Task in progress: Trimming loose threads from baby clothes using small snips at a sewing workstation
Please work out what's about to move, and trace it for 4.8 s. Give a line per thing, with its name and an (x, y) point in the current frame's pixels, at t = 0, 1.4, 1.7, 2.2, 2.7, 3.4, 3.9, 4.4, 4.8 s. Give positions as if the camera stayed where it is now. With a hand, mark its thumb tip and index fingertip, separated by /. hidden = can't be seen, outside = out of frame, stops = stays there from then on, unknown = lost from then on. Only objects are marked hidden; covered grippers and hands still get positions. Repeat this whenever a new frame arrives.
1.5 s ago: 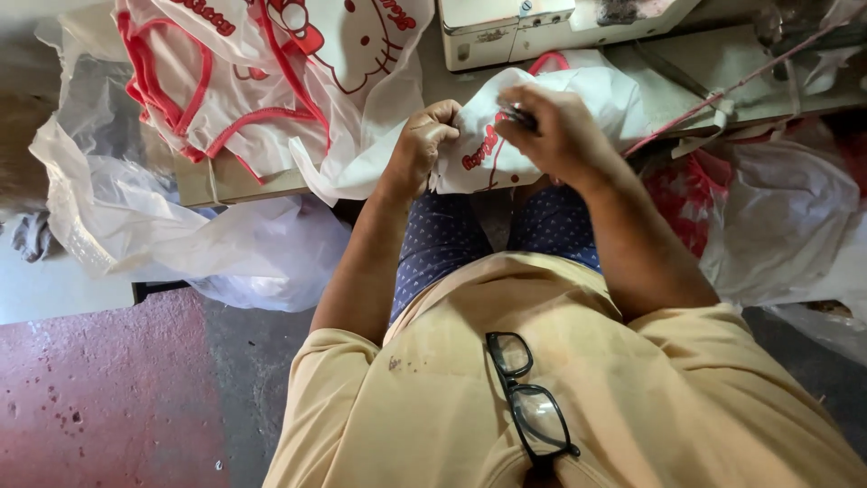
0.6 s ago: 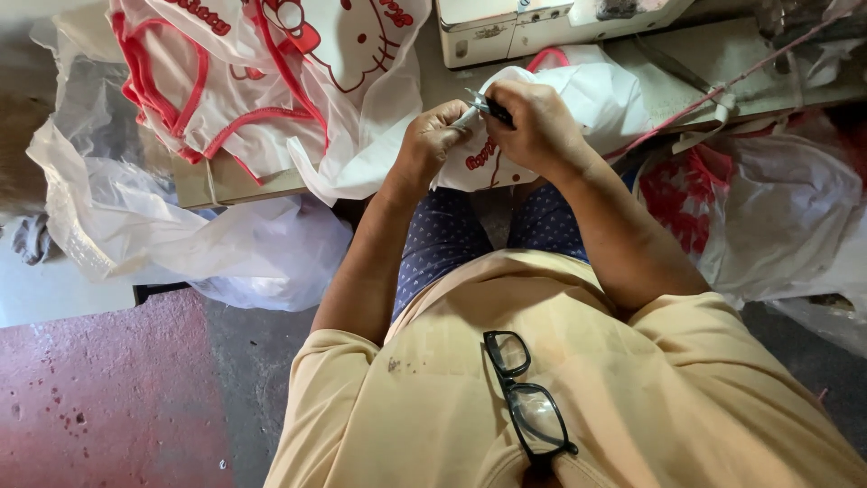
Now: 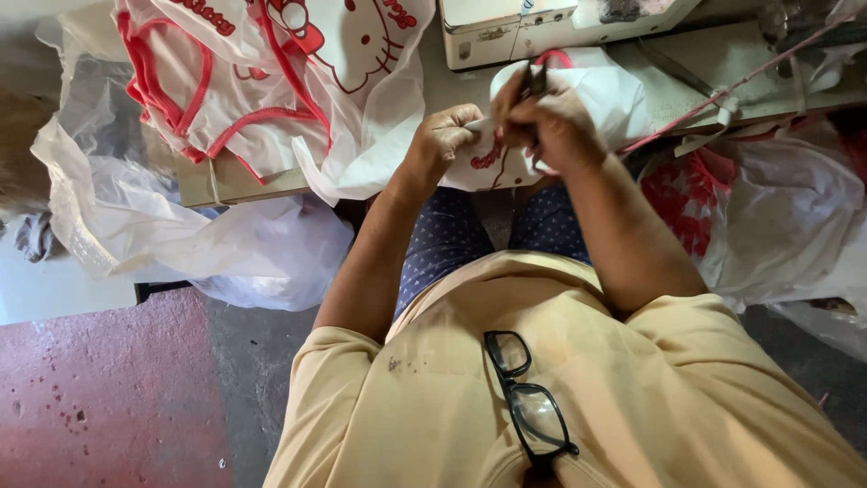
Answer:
small black thread snips: (532, 98) (525, 103) (526, 107) (537, 99) (605, 48) (545, 84) (512, 122) (510, 117) (503, 118)
left hand: (472, 140)/(481, 143) (477, 127)/(456, 140) (483, 131)/(478, 134) (493, 133)/(499, 147) (492, 135)/(480, 135) (474, 122)/(477, 132) (465, 121)/(474, 120) (469, 119)/(481, 119) (475, 135)/(477, 144)
right hand: (516, 110)/(516, 95) (510, 120)/(506, 122) (512, 128)/(509, 131) (522, 119)/(522, 115) (574, 69)/(581, 75) (526, 90)/(532, 97) (503, 129)/(503, 110) (500, 123)/(502, 105) (490, 126)/(496, 109)

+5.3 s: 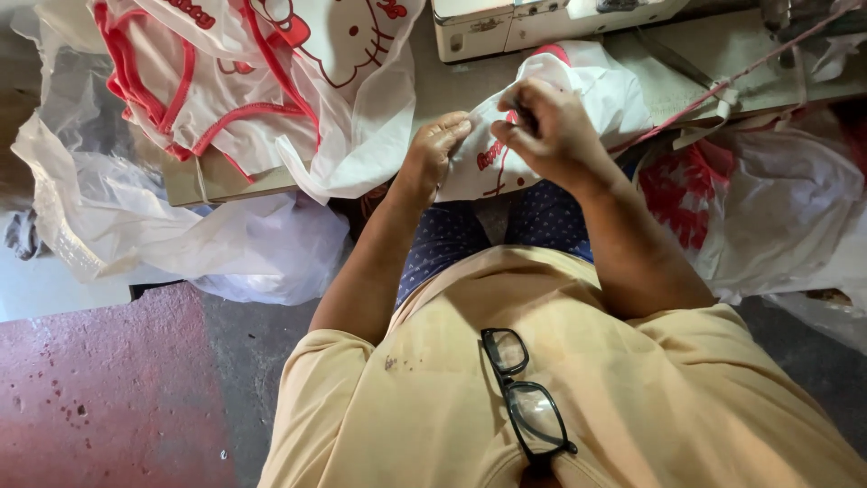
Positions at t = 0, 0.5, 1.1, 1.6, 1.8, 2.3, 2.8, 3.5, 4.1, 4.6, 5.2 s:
small black thread snips: (524, 117) (592, 69) (501, 99) (736, 36) (588, 68) (550, 68) (579, 72) (559, 60) (632, 32) (640, 33) (526, 92)
left hand: (470, 124)/(484, 118) (465, 136)/(468, 142) (468, 141)/(480, 131) (440, 127)/(456, 120) (468, 120)/(458, 96) (467, 118)/(461, 122) (458, 126)/(465, 120) (452, 131)/(440, 127) (458, 109)/(449, 111) (464, 107)/(462, 119) (474, 134)/(484, 125)
right hand: (496, 126)/(504, 119) (570, 49)/(573, 67) (477, 97)/(483, 106) (696, 17)/(673, 57) (565, 63)/(567, 84) (545, 54)/(523, 61) (584, 40)/(571, 21) (545, 81)/(560, 43) (606, 54)/(608, 64) (623, 34)/(635, 25) (514, 100)/(518, 75)

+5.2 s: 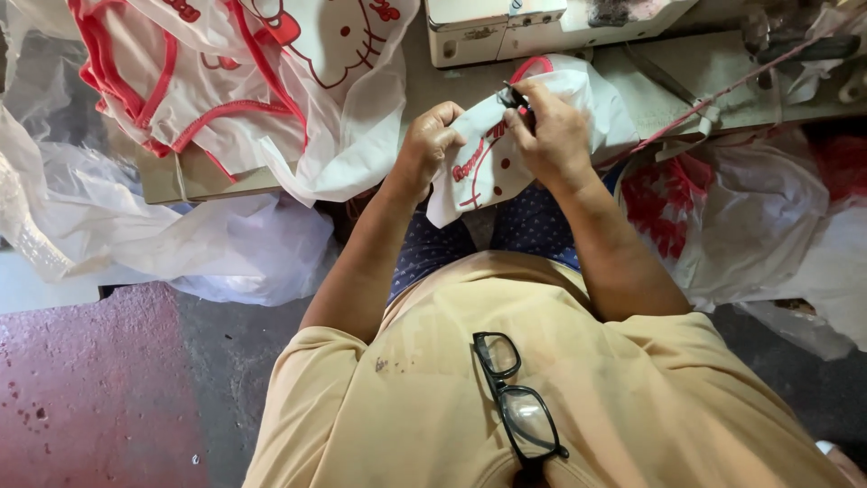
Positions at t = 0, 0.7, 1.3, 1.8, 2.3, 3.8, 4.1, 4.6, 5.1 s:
small black thread snips: (519, 103) (493, 126) (516, 116) (488, 129) (514, 112) (543, 84) (619, 65) (512, 107) (495, 137)
left hand: (467, 143)/(477, 135) (462, 139)/(466, 137) (458, 144)/(459, 141) (462, 147)/(468, 140) (459, 146)/(453, 147) (465, 146)/(460, 150) (462, 145)/(462, 151) (452, 133)/(448, 148) (451, 133)/(455, 147)
right hand: (507, 111)/(512, 86) (483, 136)/(484, 113) (497, 118)/(500, 107) (482, 134)/(485, 133) (493, 112)/(507, 127) (524, 72)/(526, 87) (584, 67)/(587, 66) (492, 114)/(503, 127) (482, 146)/(488, 115)

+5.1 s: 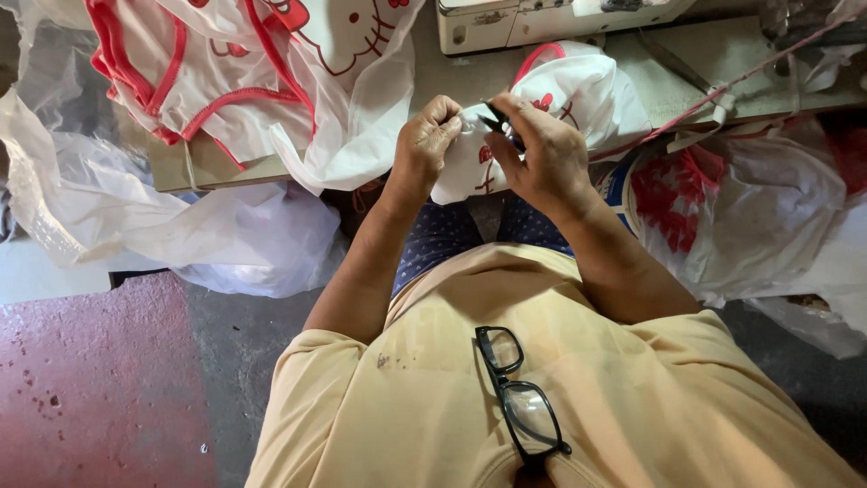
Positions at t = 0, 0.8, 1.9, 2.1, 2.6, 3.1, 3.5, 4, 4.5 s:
small black thread snips: (503, 123) (542, 106) (535, 100) (538, 97) (552, 92) (517, 101) (518, 100) (536, 107) (499, 128)
left hand: (458, 120)/(461, 134) (469, 141)/(459, 150) (449, 119)/(445, 142) (466, 133)/(464, 99) (468, 124)/(466, 157) (464, 118)/(451, 149) (474, 126)/(482, 136) (465, 127)/(458, 144) (476, 140)/(481, 145)
right hand: (489, 133)/(495, 101) (518, 105)/(515, 79) (508, 107)/(519, 117) (514, 100)/(525, 118) (533, 85)/(534, 61) (499, 120)/(508, 120) (498, 113)/(504, 121) (523, 112)/(529, 88) (486, 136)/(488, 110)

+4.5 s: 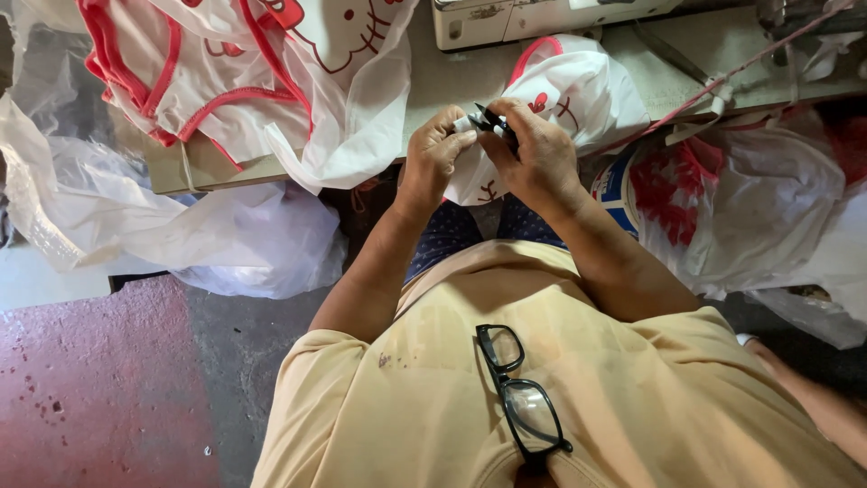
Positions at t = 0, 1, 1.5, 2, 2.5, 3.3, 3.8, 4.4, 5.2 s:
white Hello Kitty baby top with red trim: (522, 122) (514, 133) (508, 126) (512, 123) (517, 118) (509, 132) (512, 130) (521, 113) (485, 125)
small black thread snips: (494, 123) (526, 65) (509, 106) (493, 109) (476, 126) (530, 78) (506, 89) (463, 144) (526, 45)
left hand: (472, 135)/(477, 141) (459, 151)/(461, 151) (439, 126)/(432, 134) (437, 111)/(430, 138) (435, 118)/(443, 131) (452, 135)/(441, 150) (460, 139)/(447, 155) (468, 133)/(466, 139) (369, 109)/(381, 104)
right hand: (482, 132)/(483, 105) (515, 49)/(529, 62) (482, 116)/(496, 126) (470, 113)/(481, 69) (465, 129)/(466, 110) (509, 73)/(504, 66) (491, 80)/(501, 99) (452, 149)/(460, 145) (509, 64)/(514, 69)

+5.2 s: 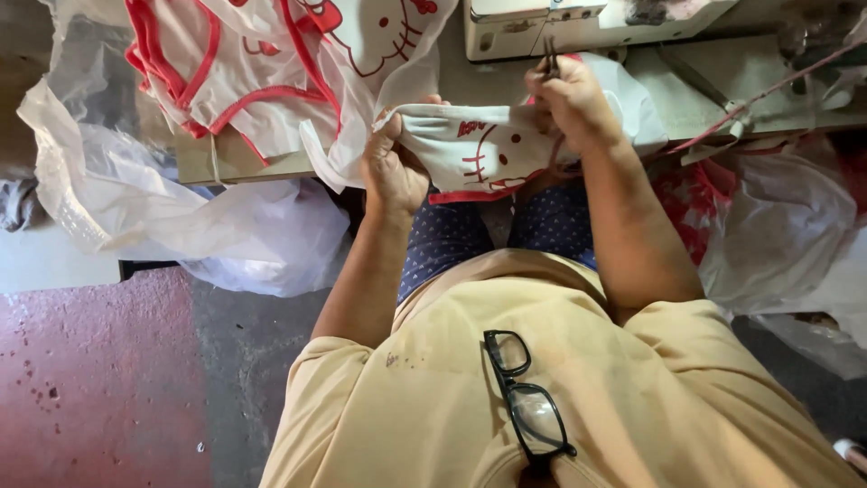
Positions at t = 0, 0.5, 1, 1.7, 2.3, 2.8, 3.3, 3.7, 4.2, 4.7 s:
white Hello Kitty baby top with red trim: (508, 138) (507, 139) (515, 139) (515, 139) (529, 140) stops
small black thread snips: (550, 65) (523, 95) (496, 124) (494, 112) (511, 120) (517, 124) (501, 120) (502, 117) (573, 112) (522, 98)
left hand: (399, 118)/(410, 113) (412, 121)/(411, 117) (428, 120)/(432, 121) (434, 144)/(427, 127) (459, 151)/(455, 160) (435, 142)/(429, 132) (447, 148)/(443, 146) (442, 141)/(440, 137) (440, 150)/(441, 145) (460, 155)/(454, 163)
right hand: (532, 82)/(538, 87) (506, 109)/(509, 117) (482, 132)/(485, 103) (483, 119)/(484, 105) (487, 109)/(498, 128) (501, 124)/(511, 107) (490, 125)/(496, 110) (492, 123)/(495, 113) (585, 60)/(567, 63) (512, 82)/(523, 96)

